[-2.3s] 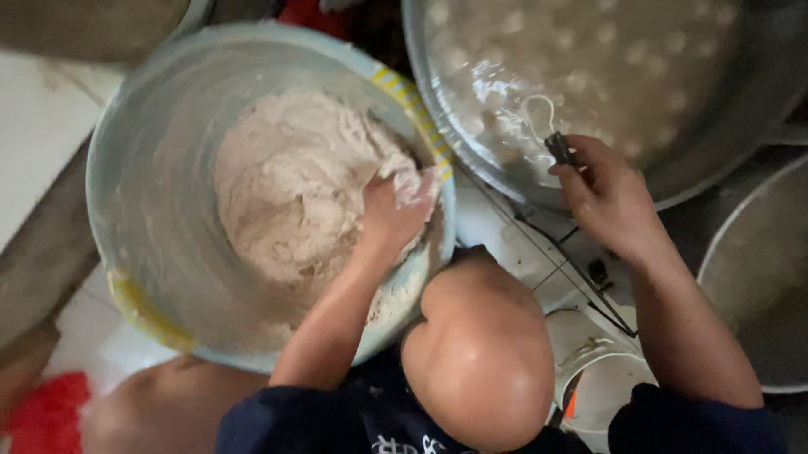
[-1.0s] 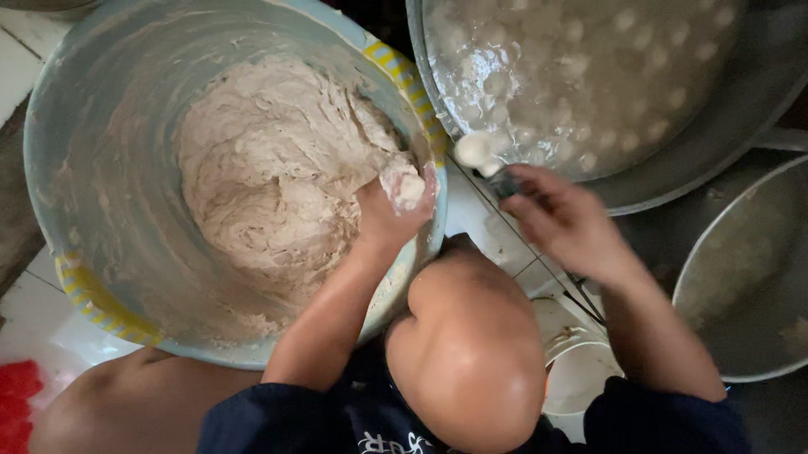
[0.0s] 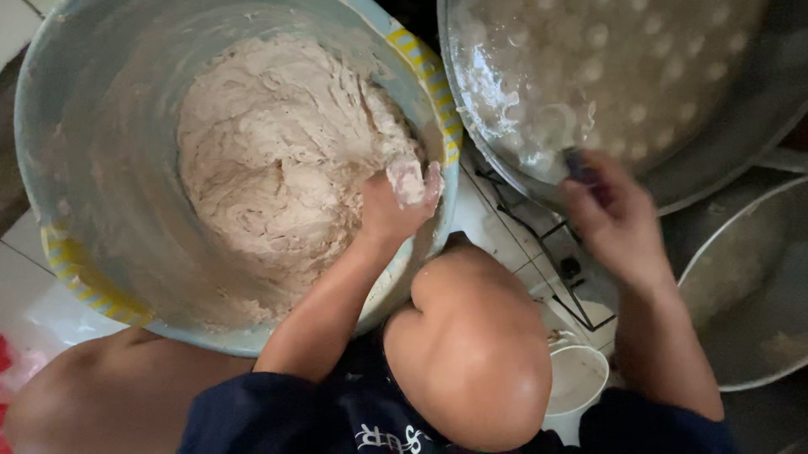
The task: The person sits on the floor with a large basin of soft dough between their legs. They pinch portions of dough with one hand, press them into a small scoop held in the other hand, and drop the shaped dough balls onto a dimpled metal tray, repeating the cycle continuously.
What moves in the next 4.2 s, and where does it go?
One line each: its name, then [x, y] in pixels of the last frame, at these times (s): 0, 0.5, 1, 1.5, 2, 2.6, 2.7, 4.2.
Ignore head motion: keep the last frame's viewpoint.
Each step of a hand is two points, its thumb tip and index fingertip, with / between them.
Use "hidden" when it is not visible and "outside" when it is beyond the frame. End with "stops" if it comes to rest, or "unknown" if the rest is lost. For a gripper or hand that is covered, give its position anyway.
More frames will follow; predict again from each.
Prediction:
small white scoop with black handle: [567, 151] [464, 190] [580, 116] [513, 167] [478, 191] [480, 187] [471, 192] [506, 167]
left hand: [434, 170]/[421, 179] [437, 167]/[428, 153] [406, 120]/[363, 103] [447, 177]/[434, 180] [427, 168]/[419, 167] [448, 184]/[433, 182] [452, 190]/[437, 183] [384, 104]/[332, 81]
right hand: [568, 187]/[570, 157] [491, 215]/[471, 187] [578, 146]/[589, 115] [534, 196]/[529, 171] [505, 217]/[487, 194] [504, 222]/[494, 188] [491, 225]/[480, 191] [531, 194]/[513, 173]

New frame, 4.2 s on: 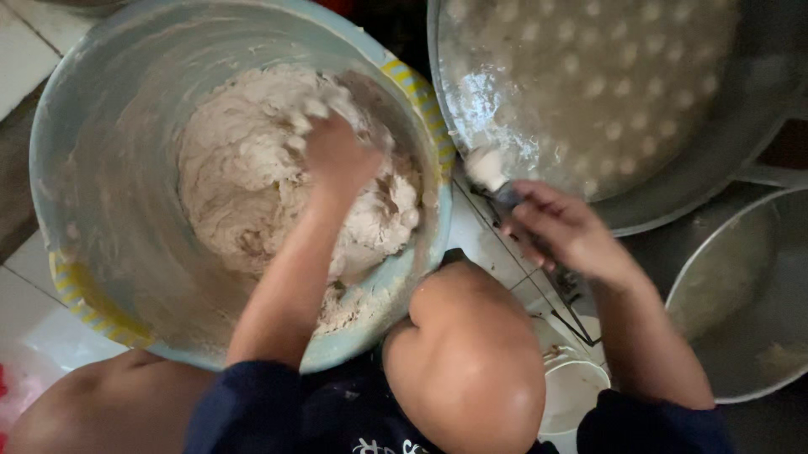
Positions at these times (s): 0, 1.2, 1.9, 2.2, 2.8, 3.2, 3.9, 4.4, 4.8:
small white scoop with black handle: [499, 185] [455, 216] [517, 188] [464, 213] [573, 156] [462, 212] [582, 134] [501, 188] [459, 219]
left hand: [380, 126]/[330, 105] [435, 200]/[430, 188] [433, 193]/[422, 191] [442, 204]/[436, 192] [427, 188]/[420, 184] [443, 205]/[436, 198] [347, 168]/[295, 149] [439, 189]/[422, 196] [426, 195]/[423, 182]
right hand: [523, 211]/[506, 191] [479, 245]/[466, 217] [536, 219]/[532, 192] [486, 242]/[475, 214] [574, 191]/[574, 165] [480, 243]/[474, 212] [594, 170]/[605, 136] [529, 221]/[520, 200] [486, 247]/[470, 221]

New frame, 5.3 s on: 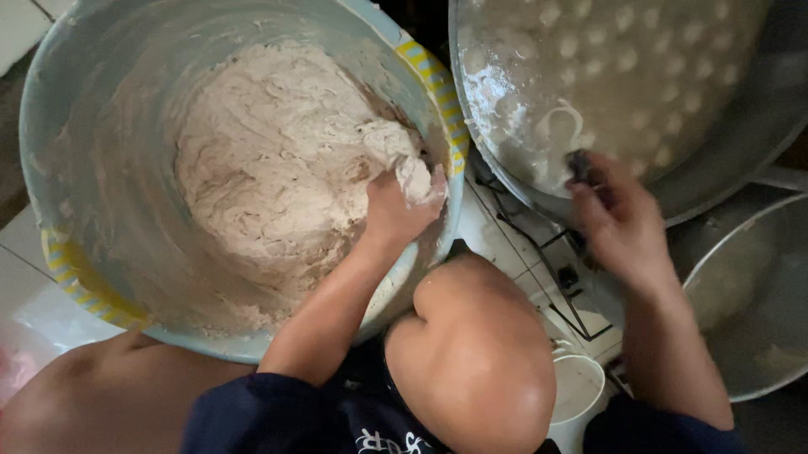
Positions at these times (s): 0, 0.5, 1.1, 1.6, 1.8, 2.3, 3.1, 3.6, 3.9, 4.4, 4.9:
small white scoop with black handle: [572, 151] [470, 197] [612, 120] [486, 189] [460, 201] [567, 132] [490, 167] [510, 162] [458, 202] [543, 84] [583, 26]
left hand: [440, 173]/[430, 180] [440, 193]/[434, 171] [380, 106]/[335, 92] [447, 186]/[430, 186] [443, 189]/[437, 178] [428, 164]/[421, 155] [409, 176]/[402, 171] [441, 175]/[422, 187] [441, 187]/[437, 176] [379, 271]/[335, 259] [416, 143]/[402, 140]
right hand: [576, 188]/[578, 154] [490, 229]/[475, 197] [618, 160]/[636, 126] [510, 222]/[500, 192] [482, 232]/[474, 198] [575, 168]/[584, 133] [511, 200]/[499, 175] [527, 195]/[523, 168] [484, 231]/[474, 204] [544, 101]/[535, 104] [589, 72]/[614, 44]

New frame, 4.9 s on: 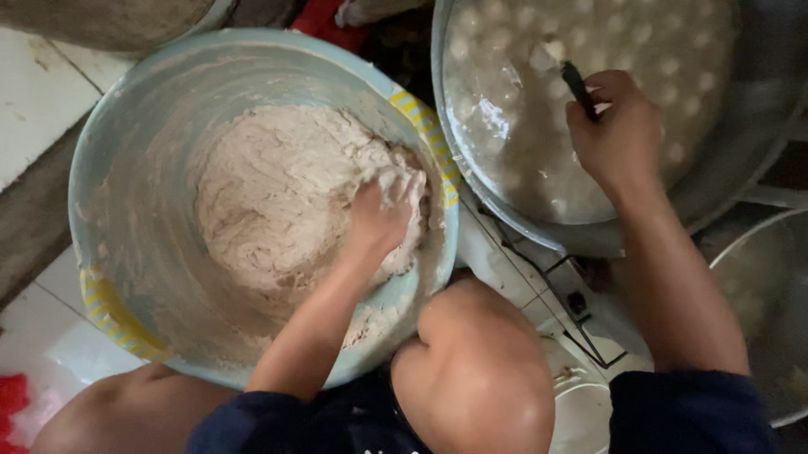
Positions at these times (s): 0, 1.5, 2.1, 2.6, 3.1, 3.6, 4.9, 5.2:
small white scoop with black handle: [563, 66] [454, 212] [475, 206] [563, 108] [639, 246] [556, 359] hidden hidden
large mass of pale soft dough: [306, 202] [295, 204] [311, 211] [317, 200] [318, 197] [315, 193] [313, 183] [314, 190]
left hand: [416, 178]/[404, 176] [436, 203]/[428, 196] [219, 187]/[208, 184] [205, 284]/[233, 281] [341, 225]/[374, 224] [340, 227]/[369, 227] [299, 220]/[279, 220] [188, 197]/[165, 207]
right hand: [573, 105]/[594, 79] [478, 239]/[470, 204] [500, 237]/[487, 208] [564, 142]/[583, 111] [626, 263]/[637, 243] [553, 354]/[558, 344] [528, 325]/[532, 324] [523, 323]/[526, 320]

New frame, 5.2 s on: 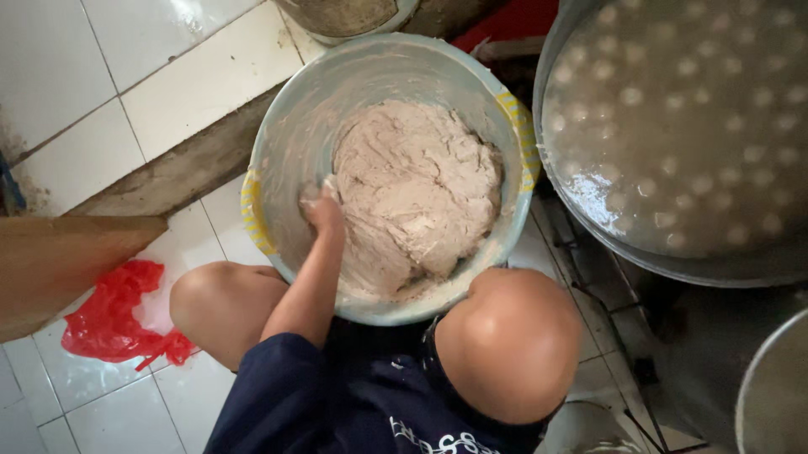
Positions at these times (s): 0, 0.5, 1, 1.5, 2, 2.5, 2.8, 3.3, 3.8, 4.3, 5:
small white scoop with black handle: hidden hidden hidden [650, 425] [637, 229] [723, 233] [666, 210] [534, 242] [646, 216] [531, 240] [698, 211]
large mass of pale soft dough: [414, 195] [422, 203] [419, 210] [415, 205] [411, 194] [414, 191] [410, 179] [410, 180] [410, 182] [409, 182] [411, 191]
left hand: [324, 171]/[305, 177] [389, 110]/[381, 118] [428, 159]/[427, 158] [370, 260]/[361, 267] [410, 247]/[424, 254] [470, 229]/[464, 228] [500, 218]/[501, 210] [519, 239]/[518, 231] [504, 218]/[491, 216] [517, 242]/[514, 234] [481, 183]/[469, 171]
right hand: [582, 394]/[588, 393] [580, 415]/[588, 411] [598, 425]/[606, 415] [636, 430]/[634, 421] [637, 244]/[638, 222] [730, 262]/[746, 235] [670, 238]/[692, 214] [549, 271]/[550, 246] [656, 247]/[669, 215] [543, 266]/[542, 235] [712, 245]/[724, 221]

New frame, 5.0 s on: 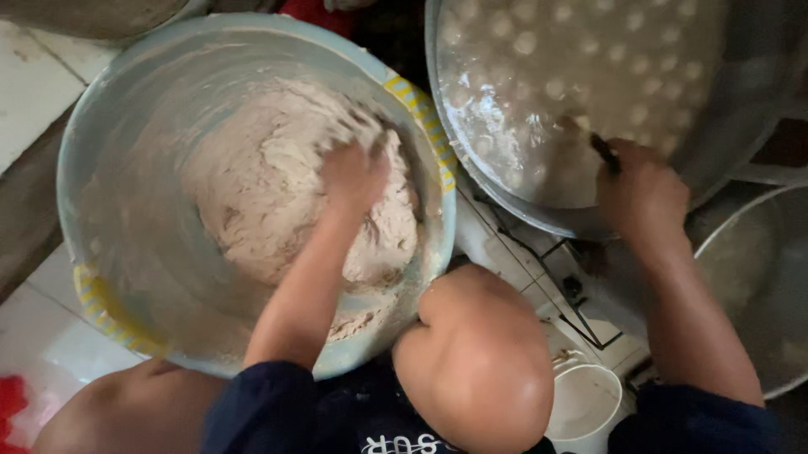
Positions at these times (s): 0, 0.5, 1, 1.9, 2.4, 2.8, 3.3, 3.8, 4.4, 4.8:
small white scoop with black handle: [592, 137] [471, 204] [521, 175] [507, 186] [495, 199] [464, 209] [576, 102] [465, 191] [511, 134] [454, 198]
large mass of pale soft dough: [306, 187] [296, 183] [297, 185] [296, 183] [295, 184] [295, 184] [301, 192] [287, 189] stops
left hand: [380, 152]/[362, 138] [448, 202]/[435, 204] [416, 191]/[383, 176] [418, 194]/[387, 189] [441, 200]/[434, 213] [428, 204]/[416, 191] [377, 134]/[352, 138] [445, 194]/[435, 202] [413, 182]/[410, 172] [436, 197]/[426, 193]
right hand: [608, 169]/[615, 143] [491, 234]/[490, 202] [536, 205]/[536, 165] [521, 214]/[515, 180] [513, 234]/[510, 199] [486, 236]/[470, 208] [585, 134]/[597, 104] [490, 223]/[484, 195] [528, 164]/[525, 128] [481, 225]/[473, 191]

